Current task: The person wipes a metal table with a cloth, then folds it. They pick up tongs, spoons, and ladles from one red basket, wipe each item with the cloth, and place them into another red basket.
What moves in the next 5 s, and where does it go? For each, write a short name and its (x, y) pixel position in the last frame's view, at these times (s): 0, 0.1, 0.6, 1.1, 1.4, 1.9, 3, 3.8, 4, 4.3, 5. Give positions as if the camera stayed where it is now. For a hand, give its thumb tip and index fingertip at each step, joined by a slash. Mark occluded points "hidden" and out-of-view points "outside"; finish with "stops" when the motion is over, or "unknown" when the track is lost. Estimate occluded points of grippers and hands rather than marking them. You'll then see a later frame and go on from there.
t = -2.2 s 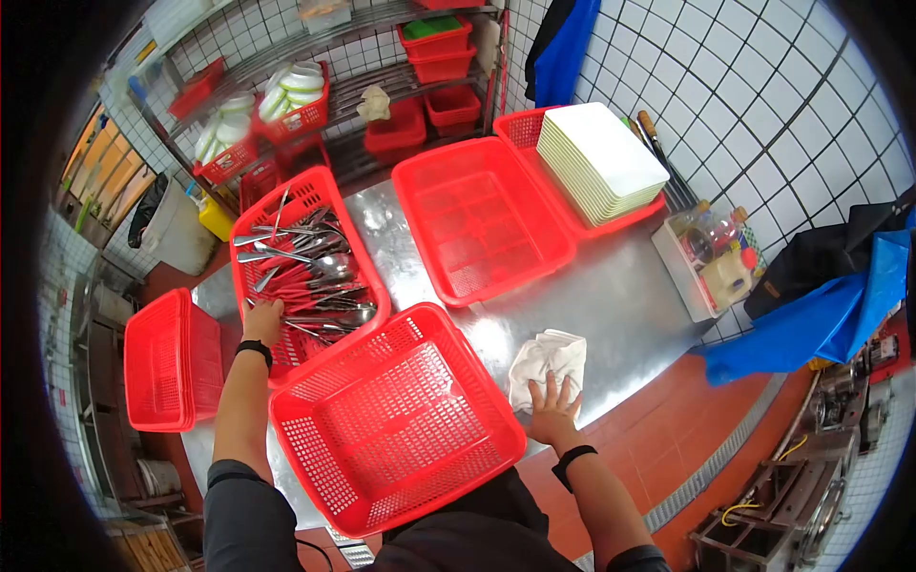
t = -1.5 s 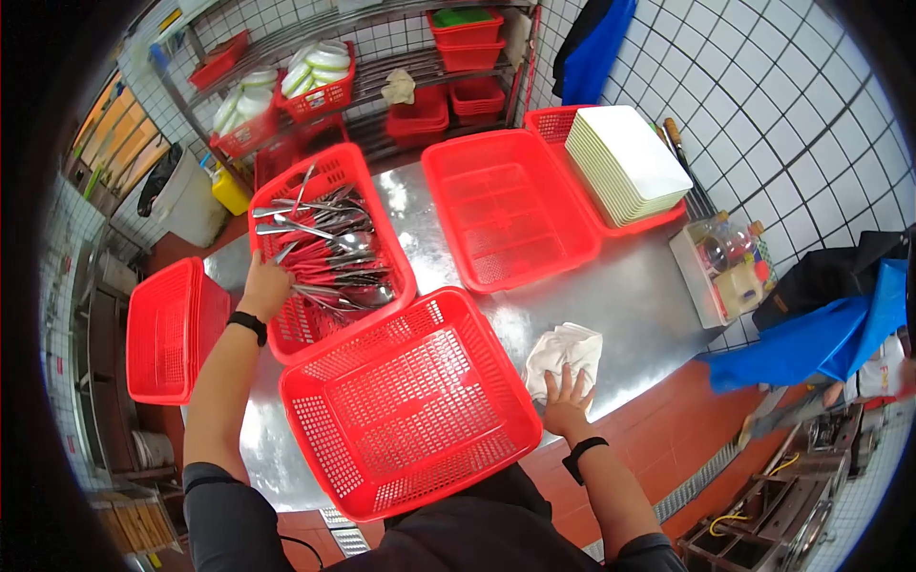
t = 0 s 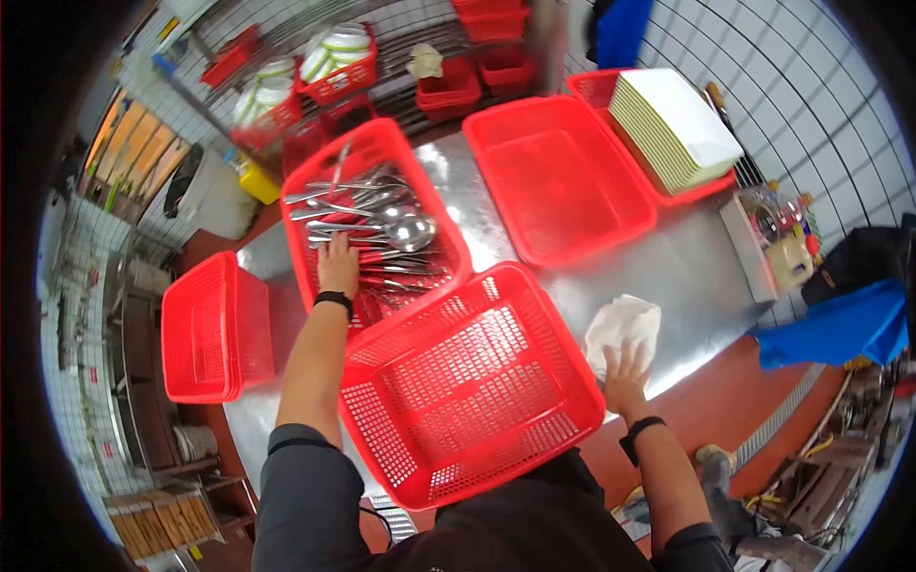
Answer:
white cloth: (623, 335) (623, 335) (623, 335) (626, 329) (638, 279) (437, 472) (515, 418) (540, 410) (587, 390) (638, 364) (574, 455)
red-handled metal tongs: hidden hidden (352, 267) (346, 454) (364, 435) (433, 398) (481, 415) (546, 437) (562, 438) (536, 448) (546, 419)
left hand: (350, 260)/(347, 249) (356, 262)/(353, 250) (338, 291)/(330, 268) (349, 504)/(366, 496) (390, 498)/(385, 475) (447, 514)/(430, 473) (467, 497)/(451, 460) (513, 515)/(521, 478) (508, 509)/(510, 468) (484, 513)/(484, 470) (512, 499)/(512, 458)
right hand: (588, 385)/(607, 348) (585, 390)/(609, 348) (583, 392)/(607, 346) (606, 370)/(611, 350) (647, 280)/(635, 270) (443, 515)/(433, 444) (517, 437)/(512, 396) (531, 439)/(526, 415) (568, 414)/(568, 383) (625, 384)/(631, 350) (567, 498)/(561, 443)

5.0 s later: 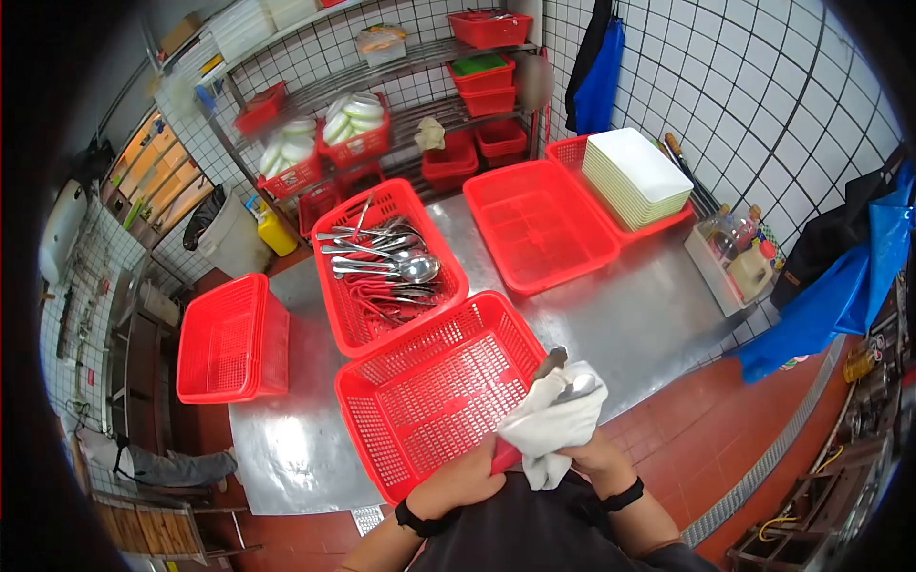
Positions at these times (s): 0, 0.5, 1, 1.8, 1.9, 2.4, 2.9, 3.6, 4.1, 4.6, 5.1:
white cloth: (552, 422) (657, 381) (527, 413) (614, 381) (599, 384) (596, 384) (596, 384) (588, 374) (570, 390) (570, 432) (562, 439)
red-handled metal tongs: (530, 408) (478, 430) (530, 434) (429, 433) (435, 427) (455, 418) (483, 392) stops
red perforated basket with handle slots: (386, 266) (386, 266) (386, 266) (386, 266) (386, 266) (386, 266) (386, 266) (386, 266) (389, 264) (394, 269) (402, 253)
red perforated basket: (445, 396) (445, 396) (445, 396) (445, 396) (445, 396) (445, 396) (445, 396) (454, 401) (447, 410) (446, 423) (440, 420)
left hand: (501, 473)/(500, 438) (445, 478)/(437, 453) (484, 498)/(481, 470) (411, 469)/(396, 446) (416, 464)/(402, 439) (461, 449)/(432, 432) (480, 454)/(470, 436) (382, 464)/(354, 434) (349, 338)/(337, 318) (367, 357)/(361, 342) (442, 324)/(430, 311)
right hand: (547, 453)/(539, 408) (660, 381)/(650, 360) (516, 430)/(514, 405) (599, 390)/(602, 377) (599, 401)/(604, 390) (594, 404)/(607, 388) (589, 404)/(606, 388) (580, 383)/(571, 376) (545, 415)/(558, 391) (538, 449)/(554, 423) (531, 454)/(546, 432)

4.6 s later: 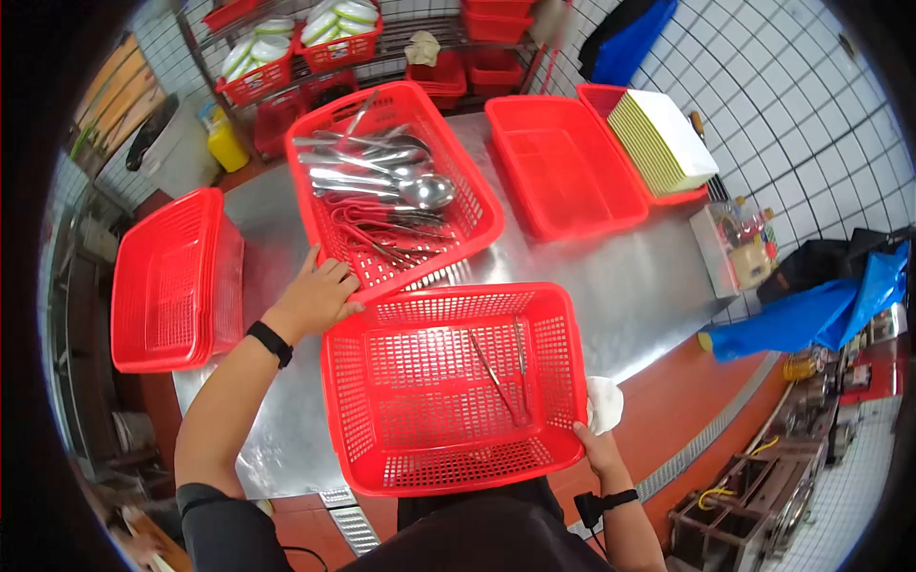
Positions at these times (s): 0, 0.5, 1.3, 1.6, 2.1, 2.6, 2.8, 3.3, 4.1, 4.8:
white cloth: (604, 403) (593, 410) (583, 388) (578, 361) (604, 363) (625, 346) (626, 347) (628, 347) (648, 349) (482, 436)
long steel serving spoon: hidden hidden (385, 198) (385, 198) (385, 198) (385, 198) (385, 198) (387, 207) (289, 359) (459, 439)
red perforated basket with handle slots: (392, 190) (402, 171) (396, 187) (399, 196) (399, 199) (389, 198) stops
red perforated basket: (454, 388) (444, 383) (433, 359) (424, 364) (444, 360) stops
left hand: (366, 308)/(355, 286) (465, 267)/(446, 249) (365, 256)/(346, 245) (385, 274)/(362, 260) (405, 291)/(369, 263) (364, 263)/(348, 241) (382, 261)/(362, 241) (346, 247)/(337, 246) (331, 433)/(337, 433) (441, 514)/(437, 504)
right hand: (573, 422)/(582, 392) (563, 427)/(572, 400) (548, 406)/(560, 384) (549, 384)/(561, 360) (578, 379)/(588, 360) (613, 350)/(623, 332) (613, 350)/(623, 332) (615, 350)/(627, 335) (682, 345)/(655, 322) (493, 459)/(488, 397)

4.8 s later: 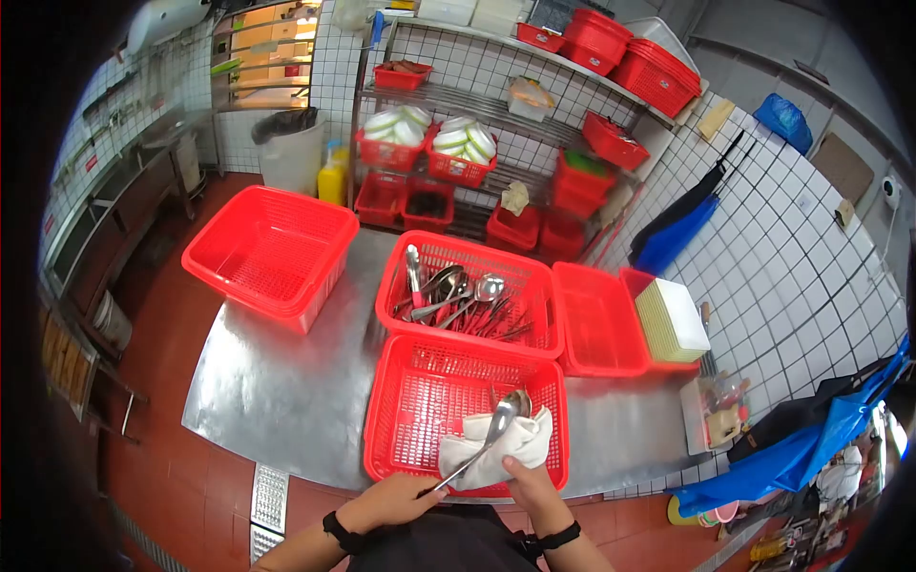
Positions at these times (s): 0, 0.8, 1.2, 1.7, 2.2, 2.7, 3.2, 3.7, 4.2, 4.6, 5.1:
white cloth: (498, 446) (584, 415) (622, 414) (543, 454) (576, 420) (592, 431) (568, 412) (603, 413) (617, 457) (587, 472) (587, 470)
long steel serving spoon: (478, 448) (523, 451) (533, 445) (576, 443) (513, 445) (514, 453) (512, 456) (524, 452) (451, 421) (467, 426) (469, 421)
left hand: (445, 493)/(437, 494) (497, 501)/(484, 505) (490, 470)/(481, 476) (520, 466)/(505, 474) (470, 470)/(456, 480) (452, 469)/(438, 470) (481, 480)/(469, 481) (486, 478)/(478, 477) (439, 463)/(432, 460) (475, 468)/(470, 440) (475, 457)/(465, 440)
right hand: (503, 458)/(509, 425) (562, 424)/(585, 397) (604, 427)/(623, 391) (535, 480)/(524, 450) (560, 428)/(569, 409) (574, 442)/(575, 425) (595, 399)/(577, 386) (581, 421)/(590, 403) (629, 439)/(625, 440) (592, 463)/(599, 461) (592, 463)/(601, 463)

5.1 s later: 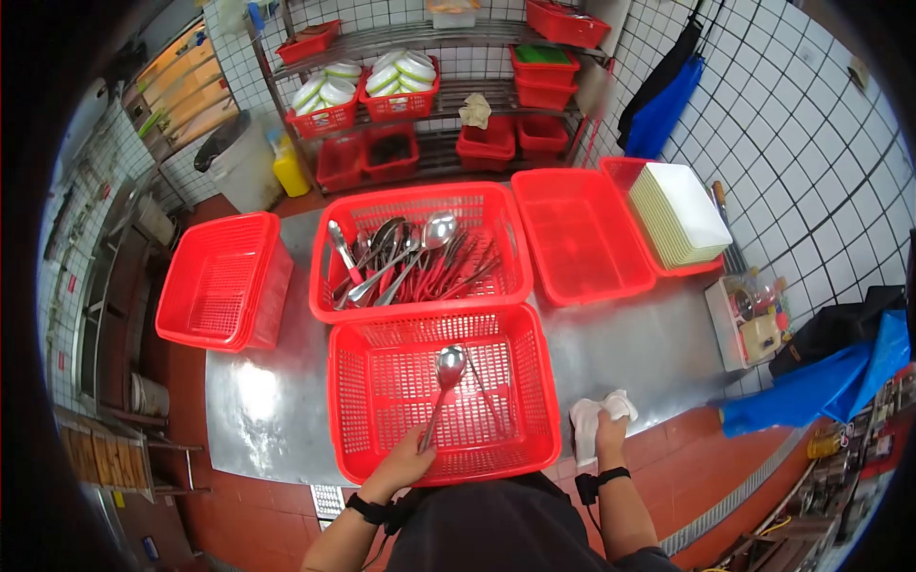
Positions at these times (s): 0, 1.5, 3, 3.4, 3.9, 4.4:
white cloth: (600, 418) (597, 420) (598, 418) (610, 451) (545, 323) (470, 381)
long steel serving spoon: (441, 396) (463, 390) stops
long steel serving spoon: (415, 257) (415, 257) (397, 252) (309, 363) (454, 354) (462, 425)
left hand: (439, 447)/(431, 425) (480, 460)/(480, 442) (361, 291)/(347, 290) (347, 421)/(353, 434) (420, 460)/(431, 468) (443, 489)/(435, 491)
right hand: (603, 410)/(616, 405) (602, 413)/(614, 406) (605, 412)/(617, 404) (633, 441)/(624, 434) (617, 378)/(584, 326) (488, 386)/(497, 351)

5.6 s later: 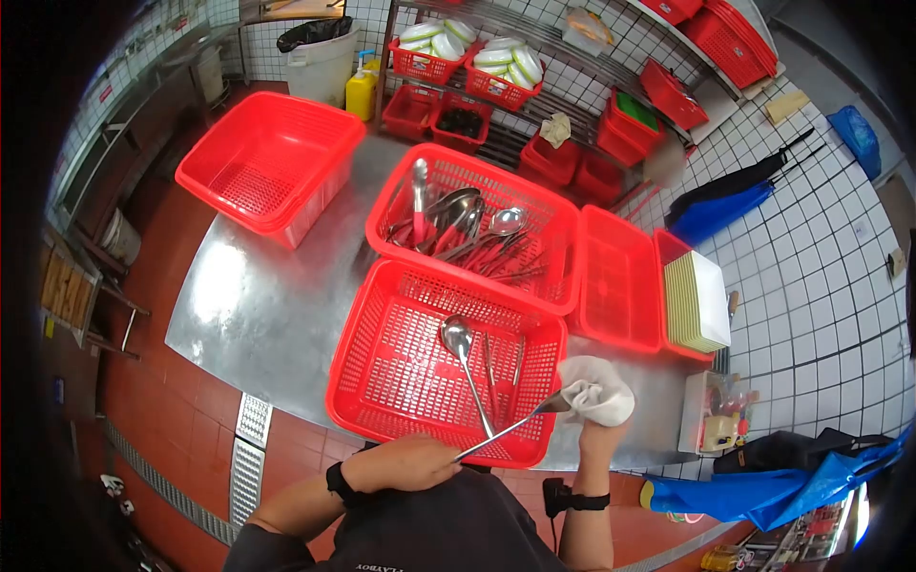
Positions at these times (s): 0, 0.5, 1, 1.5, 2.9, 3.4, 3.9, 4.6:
white cloth: (594, 390) (615, 427) (562, 437) stops
long steel serving spoon: (468, 372) (468, 372) (468, 372) (468, 372) (468, 372) (468, 372) (455, 352) (471, 364)
long steel serving spoon: (518, 425) (415, 361) (435, 360) (480, 378) (475, 374) (459, 362) stops
left hand: (459, 473)/(446, 467) (397, 422)/(389, 427) (426, 416)/(419, 429) (473, 427)/(462, 433) (489, 441)/(491, 444) (475, 417)/(479, 424) (475, 419)/(479, 419) (486, 407)/(473, 403)
right hand: (591, 398)/(607, 381) (615, 422)/(624, 409) (545, 444)/(572, 432) stops

